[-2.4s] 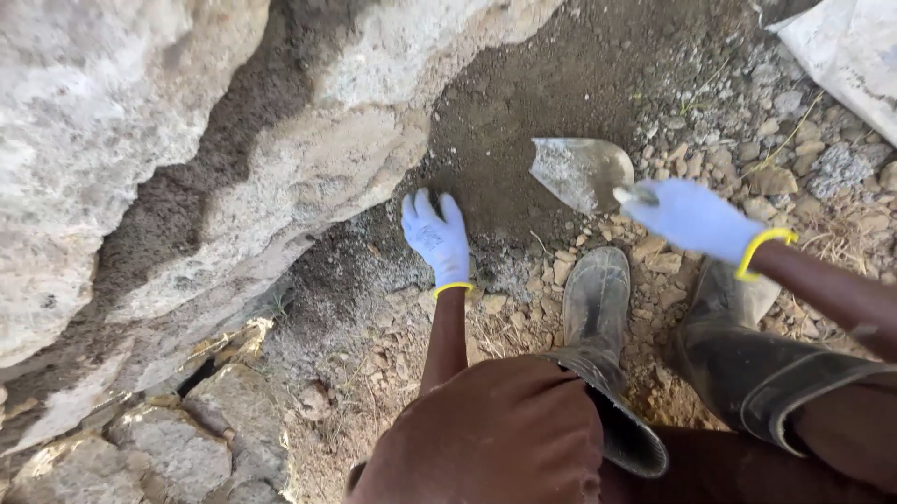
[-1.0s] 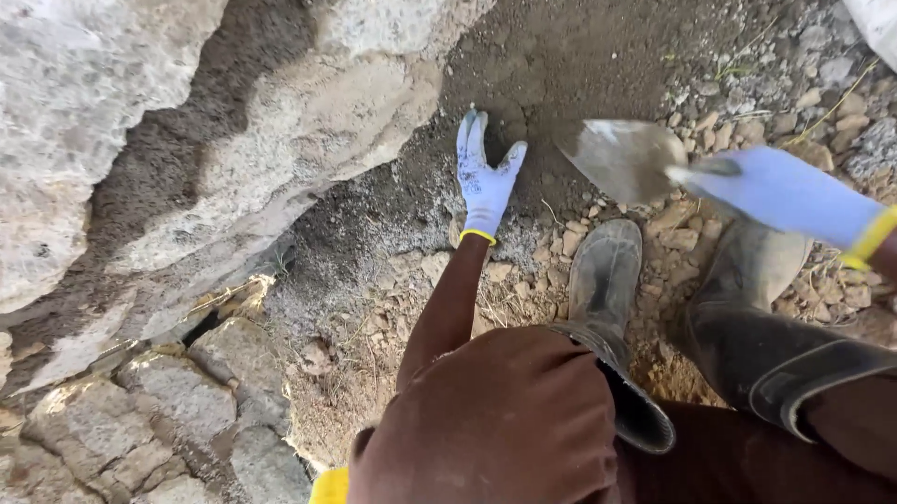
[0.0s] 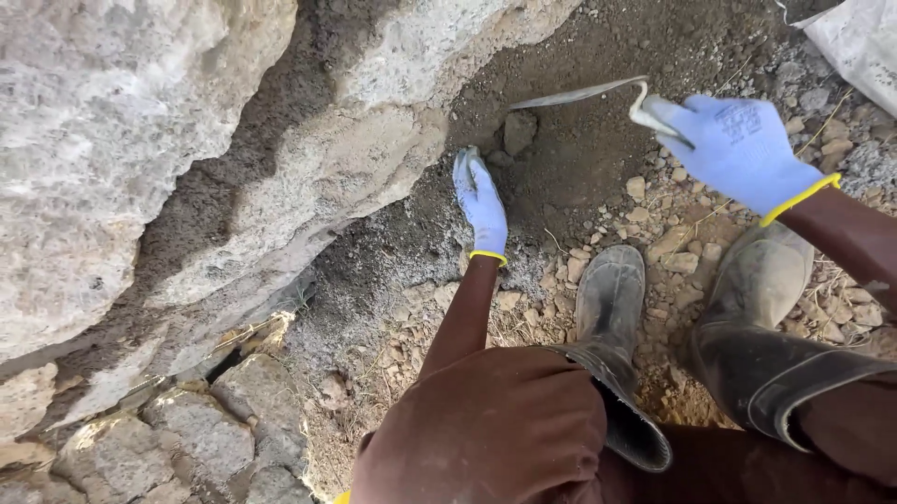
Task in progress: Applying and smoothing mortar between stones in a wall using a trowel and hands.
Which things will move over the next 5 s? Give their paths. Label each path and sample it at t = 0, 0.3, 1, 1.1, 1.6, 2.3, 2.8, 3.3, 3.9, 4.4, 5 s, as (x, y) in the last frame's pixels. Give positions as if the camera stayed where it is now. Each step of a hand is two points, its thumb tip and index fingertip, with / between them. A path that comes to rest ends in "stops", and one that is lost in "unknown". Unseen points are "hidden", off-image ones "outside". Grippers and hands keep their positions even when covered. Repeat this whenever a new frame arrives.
metal trowel: (605, 91) (612, 95) (585, 205) (614, 193) outside (621, 105) (581, 144) (595, 193) (606, 199) (564, 182) (536, 185)
small dark mortar lump: (520, 133) (520, 133) (544, 183) (591, 165) outside hidden hidden hidden hidden hidden hidden
left hand: (477, 165)/(474, 151) (478, 170)/(473, 156) (549, 178)/(524, 159) (582, 175)/(564, 147) (610, 158)/(604, 116) (505, 185)/(465, 168) (485, 152)/(450, 135) (462, 140)/(449, 138) (463, 148)/(449, 135) (463, 149)/(453, 141) (455, 150)/(452, 145)
right hand: (664, 128)/(655, 107) (676, 124)/(660, 121) (608, 223)/(607, 224) (641, 220)/(639, 224) outside (646, 175)/(657, 150) (617, 149)/(656, 177) (689, 214)/(645, 204) (666, 221)/(664, 217) (607, 222)/(611, 204) (574, 217)/(586, 208)

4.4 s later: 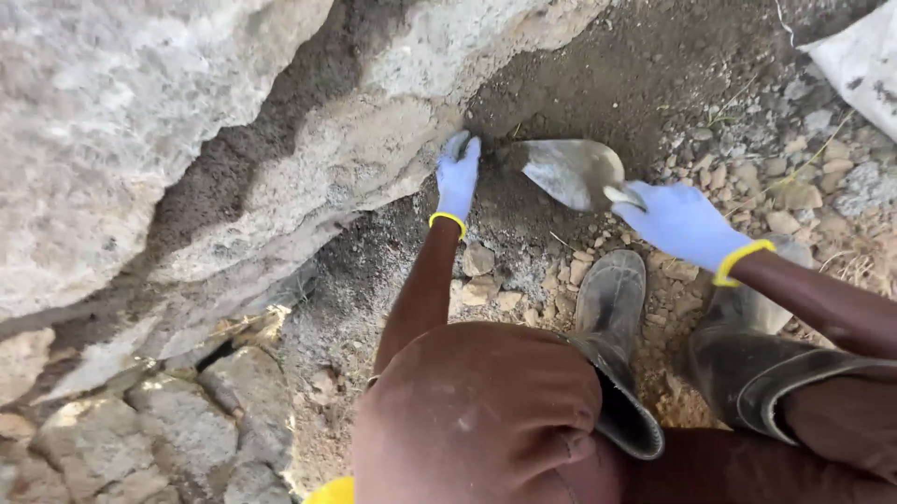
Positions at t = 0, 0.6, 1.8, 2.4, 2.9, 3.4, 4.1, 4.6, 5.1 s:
metal trowel: (577, 174) (550, 176) (543, 165) (596, 182) (558, 176) (587, 139) (602, 136) (590, 123) (616, 122)
left hand: (478, 143)/(468, 135) (471, 142)/(467, 138) (453, 135)/(448, 132) (463, 135)/(455, 133) (484, 109)/(477, 121) (483, 108)/(479, 126) (506, 109)/(471, 116) (538, 134)/(526, 126) (538, 138)/(524, 126)
right hand: (619, 213)/(622, 198) (586, 208)/(597, 201) (569, 182)/(582, 191) (649, 191)/(665, 200) (594, 218)/(607, 202) (622, 174)/(635, 178) (643, 181)/(656, 158) (631, 131)/(627, 141) (675, 134)/(681, 162)

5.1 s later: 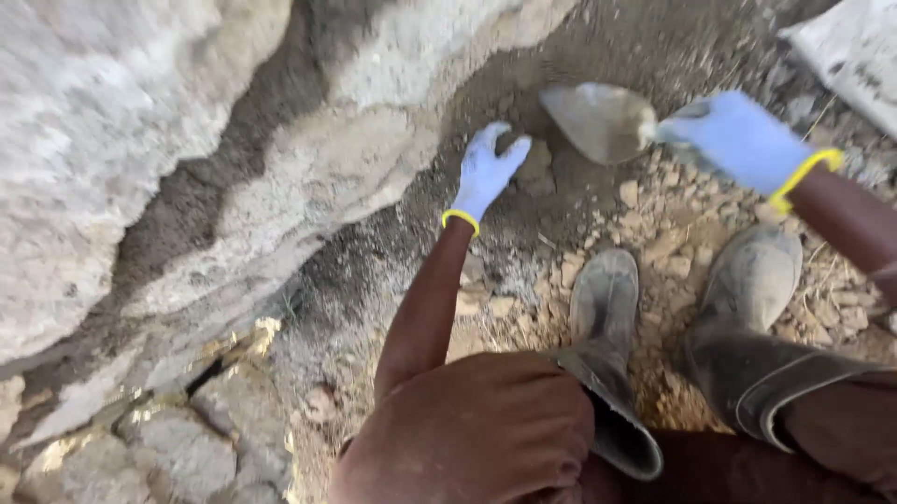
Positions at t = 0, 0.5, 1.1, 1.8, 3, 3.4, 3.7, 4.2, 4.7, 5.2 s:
metal trowel: (605, 123) (610, 166) (606, 143) (636, 77) (631, 71) (589, 134) (584, 185) outside (713, 94) (509, 108)
large dark mortar lump: (535, 168) (535, 168) (535, 168) (535, 168) (535, 168) (533, 187) (576, 199) outside hidden hidden
left hand: (526, 140)/(511, 128) (524, 147)/(504, 131) (519, 150)/(501, 133) (519, 146)/(467, 120) (525, 131)/(508, 107) (499, 146)/(493, 133) (504, 170)/(501, 162) outside (428, 192)/(413, 184) (446, 194)/(428, 188)
right hand: (664, 134)/(672, 162) (669, 187)/(666, 181) (653, 176)/(645, 171) (710, 118)/(707, 128) (683, 122)/(687, 119) (609, 210)/(613, 189) (598, 213)/(594, 210) outside unknown

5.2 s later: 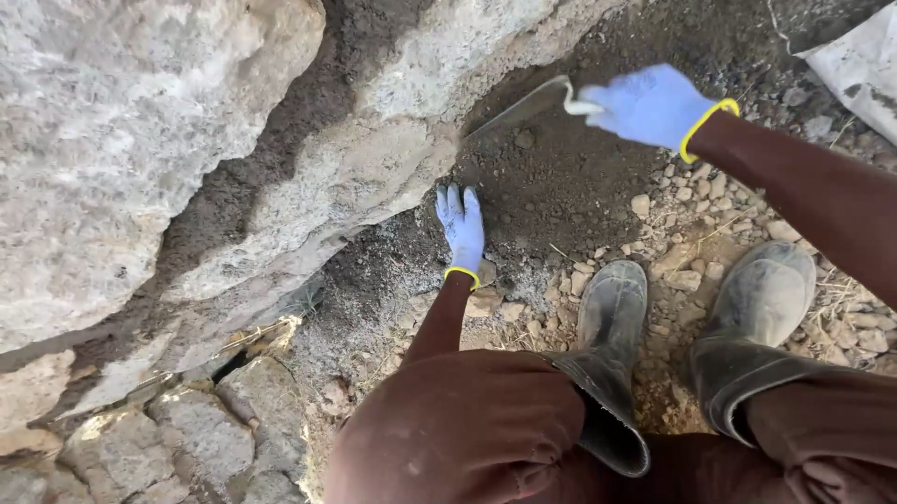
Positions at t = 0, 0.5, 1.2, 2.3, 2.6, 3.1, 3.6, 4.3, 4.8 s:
metal trowel: (533, 105) (531, 90) (583, 115) (662, 85) (643, 109) (605, 141) (607, 130) (584, 164) (576, 205)
left hand: (467, 188)/(451, 183) (466, 189)/(457, 182) (467, 189)/(452, 179) (469, 193)/(451, 181) (469, 193)/(451, 181) (468, 193)/(450, 181) (496, 182)/(477, 173) (499, 184)/(488, 171) (512, 187)/(508, 171)
right hand: (593, 117)/(590, 102) (603, 94)/(615, 88) (624, 174)/(624, 151) (671, 169)/(684, 149) (657, 188)/(673, 168) (631, 219)/(643, 197) (634, 195)/(646, 180) (602, 231)/(611, 217) (595, 230)/(595, 232)

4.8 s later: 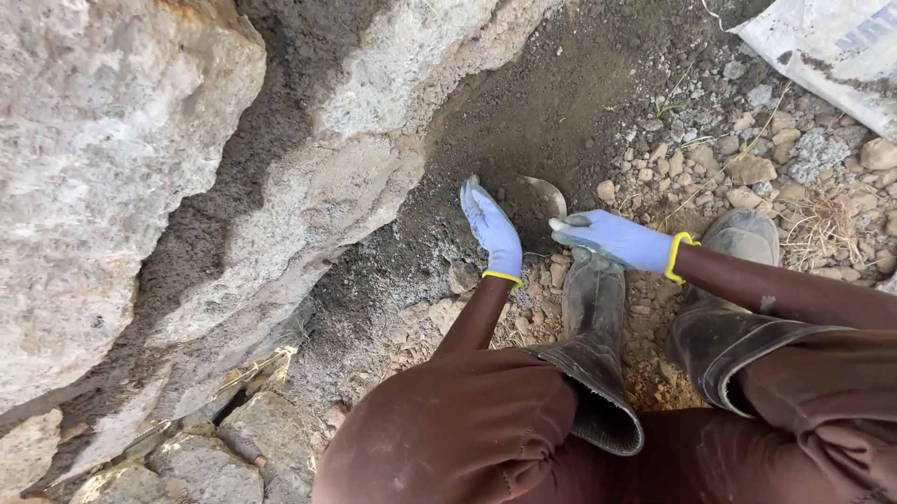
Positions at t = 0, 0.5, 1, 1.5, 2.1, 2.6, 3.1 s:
metal trowel: (540, 203) (712, 109) outside (608, 116) (497, 184) (505, 183) (523, 210)
left hand: (478, 194)/(473, 179) (525, 164)/(529, 128) (484, 177)/(485, 152) (394, 233)/(387, 226) (401, 220)/(389, 215) (459, 202)/(449, 194) (504, 209)/(491, 195)
right hand: (560, 225)/(563, 227) (768, 186)/(749, 189) outside (680, 160)/(679, 142) (556, 209)/(560, 198) (562, 214)/(567, 204) (557, 242)/(558, 258)

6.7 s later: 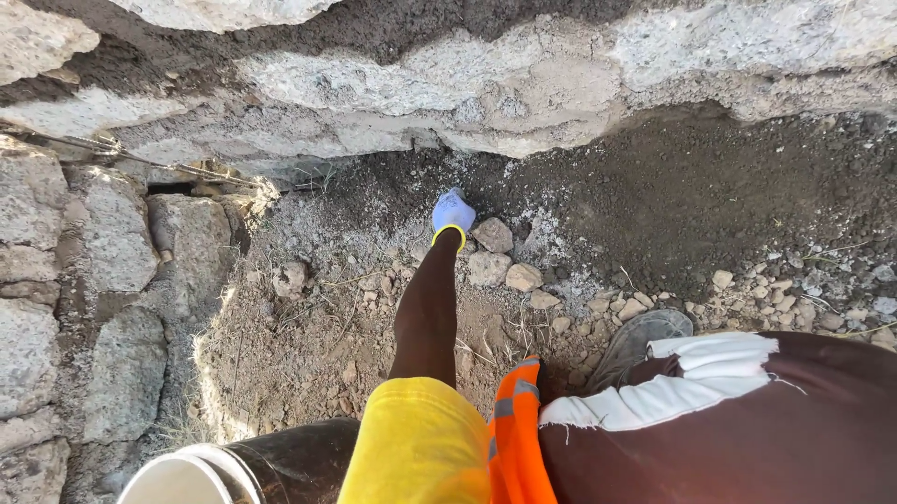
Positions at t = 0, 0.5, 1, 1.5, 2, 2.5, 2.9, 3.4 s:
left hand: (465, 212)/(463, 204) (488, 211)/(487, 210) (491, 227)/(497, 215) (713, 190)/(704, 177) outside outside outside (879, 227)/outside

